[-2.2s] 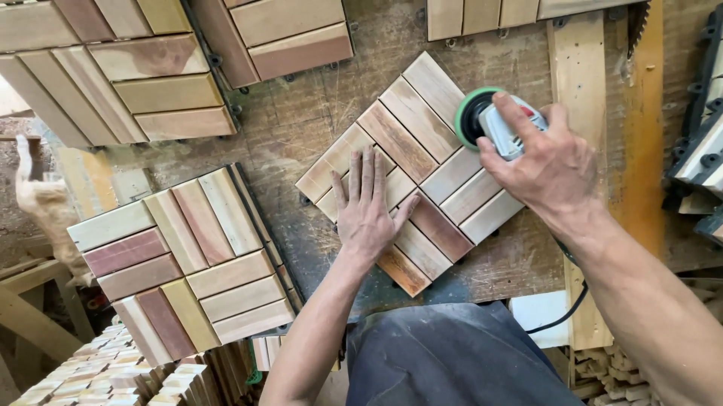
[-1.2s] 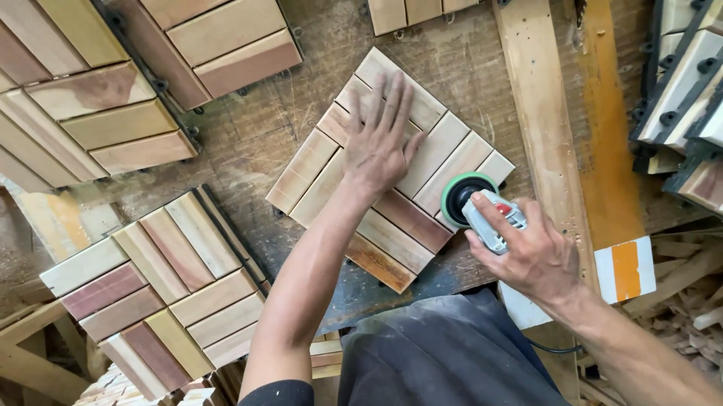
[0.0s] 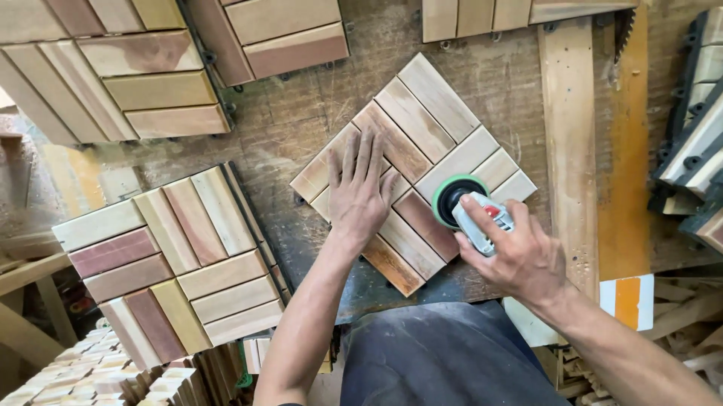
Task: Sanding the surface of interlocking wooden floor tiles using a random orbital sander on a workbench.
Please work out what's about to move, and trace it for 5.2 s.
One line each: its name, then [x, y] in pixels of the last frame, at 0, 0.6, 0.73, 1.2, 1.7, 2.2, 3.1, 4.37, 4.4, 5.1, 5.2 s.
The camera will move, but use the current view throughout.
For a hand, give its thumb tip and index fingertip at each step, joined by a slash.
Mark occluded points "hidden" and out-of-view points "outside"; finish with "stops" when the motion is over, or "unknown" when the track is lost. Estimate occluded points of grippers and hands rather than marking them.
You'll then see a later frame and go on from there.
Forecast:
sander with green pad: [477, 217] [447, 138] [453, 154] [532, 232] [542, 140] [474, 209] [533, 220] [545, 169] [540, 167] [472, 163] [472, 146]
wooden deck tile with orange corner slat: [413, 184] [411, 185] [410, 185] [432, 217] stops
left hand: [399, 174]/[381, 136] [395, 175]/[345, 144] [385, 141]/[342, 119] [463, 155]/[444, 124] [430, 183]/[421, 148] [397, 188]/[372, 155] [476, 161]/[504, 136] [466, 298]/[482, 259] [467, 299]/[483, 260] [439, 251]/[399, 209] [430, 237]/[384, 195]
right hand: [459, 238]/[464, 200] [430, 157]/[435, 116] [440, 173]/[444, 136] [513, 250]/[527, 211] [515, 156]/[542, 109] [458, 231]/[461, 195] [514, 240]/[526, 203] [520, 190]/[541, 144] [516, 185]/[539, 139] [459, 186]/[458, 145] [453, 168]/[460, 117]

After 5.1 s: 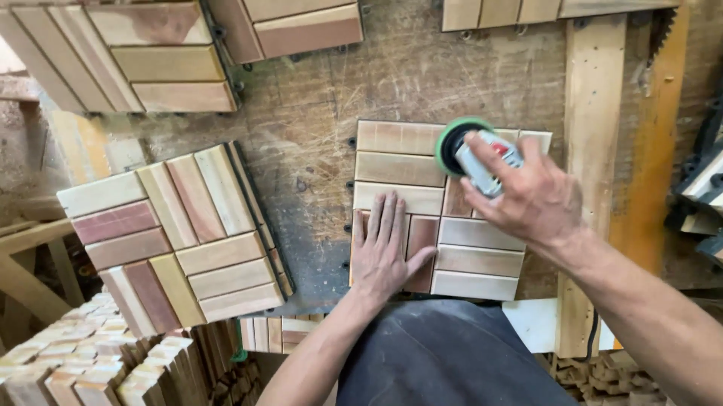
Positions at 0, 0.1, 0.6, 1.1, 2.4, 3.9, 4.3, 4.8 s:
sander with green pad: [483, 160] [485, 142] [470, 143] [359, 130] [368, 161] [497, 179] [518, 137] [393, 125]
wooden deck tile with orange corner slat: [442, 213] [439, 212] [433, 214] [429, 215] [419, 220] [436, 213] [437, 212] [425, 211]
left hand: [440, 248]/[403, 201] [433, 233]/[389, 185] [417, 219]/[367, 176] [404, 228]/[350, 190] [379, 247]/[327, 199] [423, 224]/[382, 178] [420, 180]/[382, 125] [366, 179]/[326, 146]
right hand: [467, 182]/[470, 140] [463, 164]/[475, 110] [451, 163]/[465, 114] [344, 150]/[338, 103] [357, 181]/[354, 141] [474, 198]/[497, 149] [486, 150]/[523, 100] [375, 146]/[382, 99]

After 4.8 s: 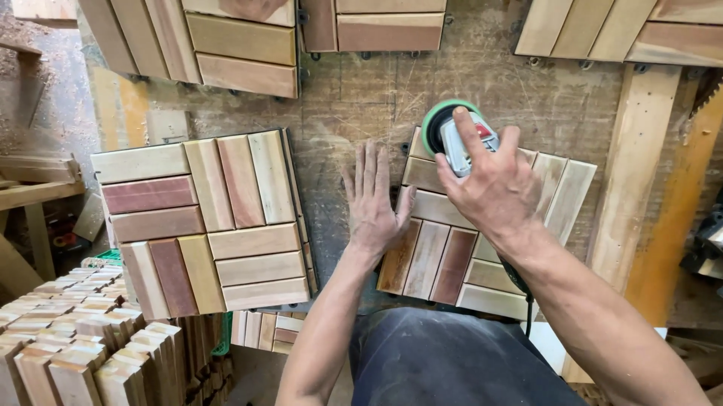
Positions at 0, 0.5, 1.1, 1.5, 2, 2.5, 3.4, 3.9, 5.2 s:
sander with green pad: [464, 140] [516, 158] [542, 209] [462, 225] [419, 255] [419, 286] [463, 244] [488, 297] [492, 270]
wooden deck tile with orange corner slat: [480, 227] [481, 227] [489, 228] [487, 235] [478, 238] [478, 238] [477, 243] [480, 237] [486, 243]
left hand: [416, 187]/[384, 149] [433, 193]/[403, 152] [456, 143]/[458, 127] [389, 155]/[394, 139] [387, 154]/[381, 139] [385, 157]/[383, 141] [401, 181]/[402, 164] [469, 204]/[480, 165] [480, 169]/[481, 138]
right hand: [440, 157]/[459, 113] [490, 173]/[516, 129] [515, 222]/[536, 186] [442, 243]/[446, 202] [404, 279]/[395, 239] [406, 312]/[393, 281] [447, 264]/[448, 226] [476, 317]/[469, 284] [469, 291]/[480, 251]

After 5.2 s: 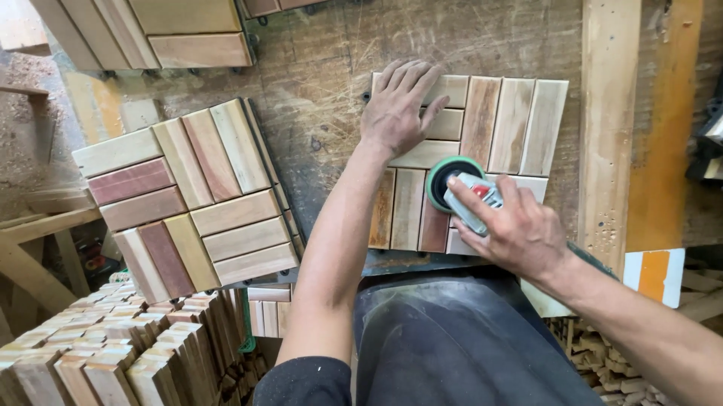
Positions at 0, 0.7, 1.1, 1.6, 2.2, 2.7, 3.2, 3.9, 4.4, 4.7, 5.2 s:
sander with green pad: [470, 197] [465, 167] [479, 221] [542, 212] [546, 235] [580, 97] [485, 58] [414, 92] [573, 123] [518, 133] [394, 80]
wooden deck tile with orange corner slat: [459, 169] [459, 168] [459, 167] [463, 164] [463, 163] [457, 166] [454, 162] [455, 162] [458, 162] [456, 159] [444, 155]
left hand: [446, 99]/[441, 66] [443, 95]/[440, 70] [444, 95]/[441, 65] [451, 226]/[454, 177] [446, 200]/[414, 148] [467, 259]/[486, 213] [434, 214]/[414, 165] [429, 210]/[394, 167] [438, 144]/[396, 90] [407, 155]/[383, 116] [360, 166]/[337, 138]
right hand: [452, 226]/[452, 178] [444, 190]/[447, 143] [458, 250]/[464, 206] [514, 235]/[537, 191] [515, 257]/[538, 218] [549, 105]/[585, 60] [460, 75]/[481, 20] [395, 117]/[397, 67] [541, 138]/[582, 90] [494, 154]/[518, 107] [378, 107]/[379, 54]

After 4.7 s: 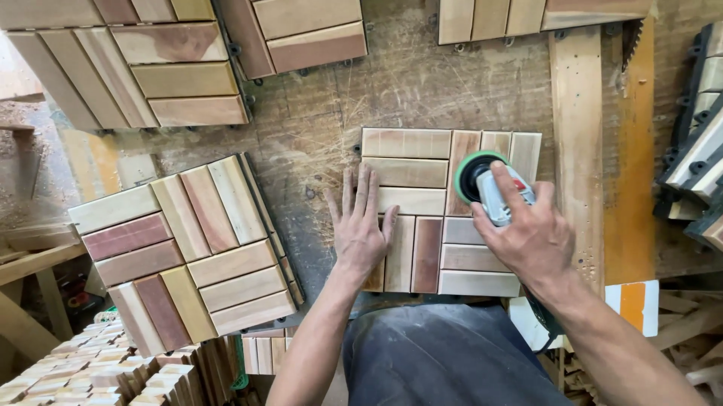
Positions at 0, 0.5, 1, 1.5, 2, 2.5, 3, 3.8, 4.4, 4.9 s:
sander with green pad: [499, 191] [383, 146] [393, 217] [554, 160] [530, 270] [444, 279] [439, 311] [551, 242] [524, 146] [439, 149]
left hand: [398, 206]/[374, 172] [354, 220]/[332, 195] [345, 222]/[317, 187] [449, 192]/[434, 147] [459, 183]/[455, 138] [452, 199]/[467, 169] [444, 200]/[461, 172] [459, 299]/[460, 249] [440, 246]/[418, 209] [495, 259]/[471, 230]
right hand: [478, 208]/[497, 167] [369, 168]/[369, 123] [382, 241]/[371, 198] [528, 174]/[558, 129] [507, 288]/[527, 254] [426, 297]/[432, 263] [419, 327]/[428, 296] [525, 254]/[552, 214] [493, 155]/[525, 107] [417, 172]/[432, 116]

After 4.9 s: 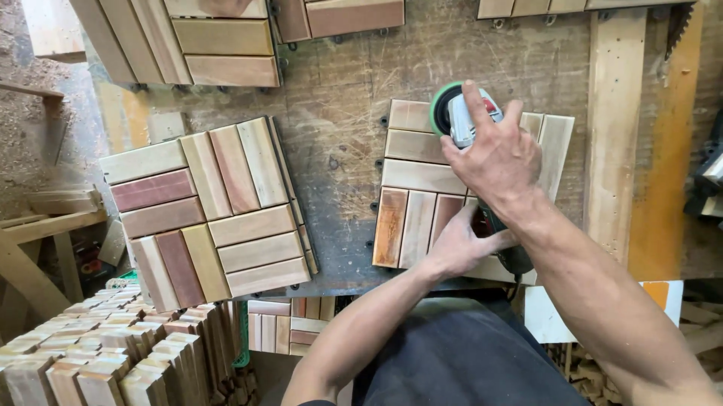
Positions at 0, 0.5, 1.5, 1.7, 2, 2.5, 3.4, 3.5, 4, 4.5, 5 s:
sander with green pad: [471, 120] [520, 130] [485, 125] [455, 126] [559, 139] [595, 135] [605, 148] [606, 145] [572, 248] [571, 139] [559, 251]
left hand: [520, 233]/[494, 208] [521, 225]/[513, 204] [407, 171]/[385, 139] [413, 170]/[391, 136] [453, 156]/[432, 105] [475, 145]/[468, 99] [479, 156]/[460, 101] [486, 154]/[472, 101] [485, 153]/[473, 100] [484, 150]/[473, 99] [478, 143]/[473, 101]
right hand: [446, 142]/[468, 84] [485, 158]/[545, 89] [463, 154]/[499, 92] [439, 157]/[464, 93] [534, 171]/[580, 119] [565, 154]/[622, 105] [574, 173]/[633, 118] [571, 170]/[629, 116] [548, 281]/[588, 226] [551, 162]/[586, 108] [535, 284]/[570, 232]

